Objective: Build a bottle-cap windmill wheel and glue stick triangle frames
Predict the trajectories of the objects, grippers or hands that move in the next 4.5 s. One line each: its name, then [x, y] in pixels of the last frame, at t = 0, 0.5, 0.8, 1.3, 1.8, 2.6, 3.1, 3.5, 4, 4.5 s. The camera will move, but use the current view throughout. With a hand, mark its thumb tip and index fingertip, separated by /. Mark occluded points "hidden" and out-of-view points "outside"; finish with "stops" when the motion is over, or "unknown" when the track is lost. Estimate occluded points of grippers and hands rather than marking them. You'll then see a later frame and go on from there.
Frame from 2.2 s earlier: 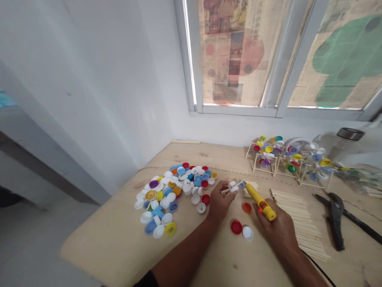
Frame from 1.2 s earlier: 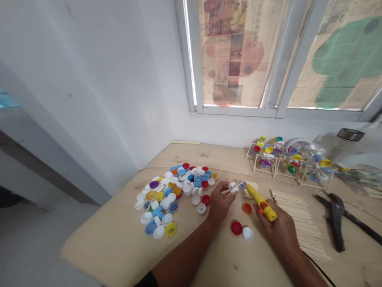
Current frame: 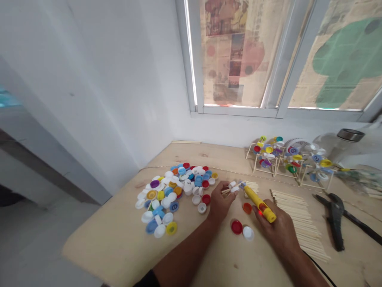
yellow hot glue gun: [261, 206] [261, 205] [265, 203] [328, 209] [356, 227] [352, 227] [353, 231] stops
bottle-cap wheel with stick spokes: [234, 187] [233, 187] [232, 186] [232, 186] [233, 186] [233, 185] [233, 185] [234, 186] [239, 190] [243, 195]
orange bottle cap: [247, 208] [247, 208] [247, 208] [247, 208] [247, 208] [247, 208] [247, 208] [251, 205] [259, 196] [259, 196]
left hand: [237, 192]/[233, 187] [237, 191]/[232, 188] [236, 190]/[229, 190] [237, 190]/[230, 190] [236, 190]/[230, 189] [236, 189]/[230, 187] [236, 190]/[230, 188] [238, 191]/[233, 186] [242, 196]/[238, 189] [246, 201]/[242, 194]
right hand: [256, 211]/[261, 215] [255, 210]/[260, 215] [260, 208]/[264, 212] [322, 214]/[322, 205] [362, 239]/[357, 229] [346, 230]/[341, 217] [249, 211]/[249, 205] [250, 209]/[249, 202] [260, 203]/[261, 190] [260, 203]/[258, 192]

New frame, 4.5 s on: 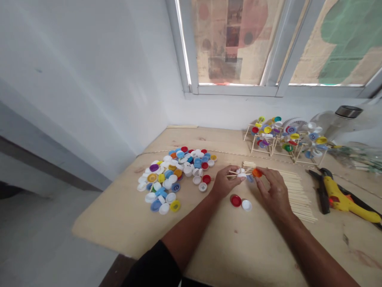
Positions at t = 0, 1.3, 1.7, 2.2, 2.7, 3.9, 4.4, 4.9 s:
right hand: [258, 179]/[256, 169] [256, 182]/[253, 173] [258, 184]/[253, 173] [257, 183]/[253, 176] stops

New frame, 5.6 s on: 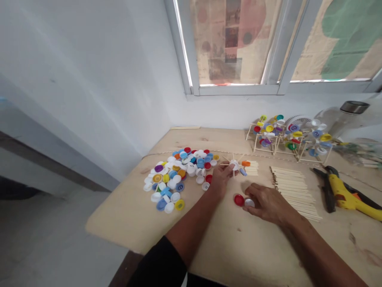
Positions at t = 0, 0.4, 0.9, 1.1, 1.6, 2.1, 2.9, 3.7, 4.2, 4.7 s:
yellow hot glue gun: [344, 196] [344, 196] [344, 196] [344, 196] [344, 196] [345, 197] hidden [263, 179] stops
white bottle cap: [249, 203] [246, 199] [247, 188] stops
red bottle cap: [239, 200] [236, 199] [240, 186] stops
right hand: [247, 205]/[249, 201] [245, 204]/[241, 194] [243, 192]/[242, 187] [251, 186]/[248, 180] [288, 170]/[284, 168] [358, 207]/[351, 194] unknown

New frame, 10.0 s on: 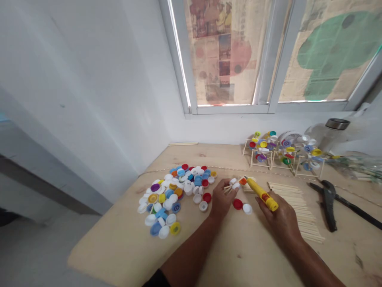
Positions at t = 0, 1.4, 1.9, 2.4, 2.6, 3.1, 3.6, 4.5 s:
yellow hot glue gun: [263, 195] [337, 206] [361, 215] [354, 218] [351, 217] stops
white bottle cap: [247, 209] [247, 209] [247, 209] [247, 209] [247, 209] [248, 208] [245, 207] [254, 178]
right hand: [258, 201]/[264, 204] [334, 212]/[334, 205] [368, 226]/[367, 219] [367, 231]/[365, 212] [340, 222]/[336, 209] [250, 212]/[251, 209] [248, 212]/[247, 205] [255, 184]/[254, 176]

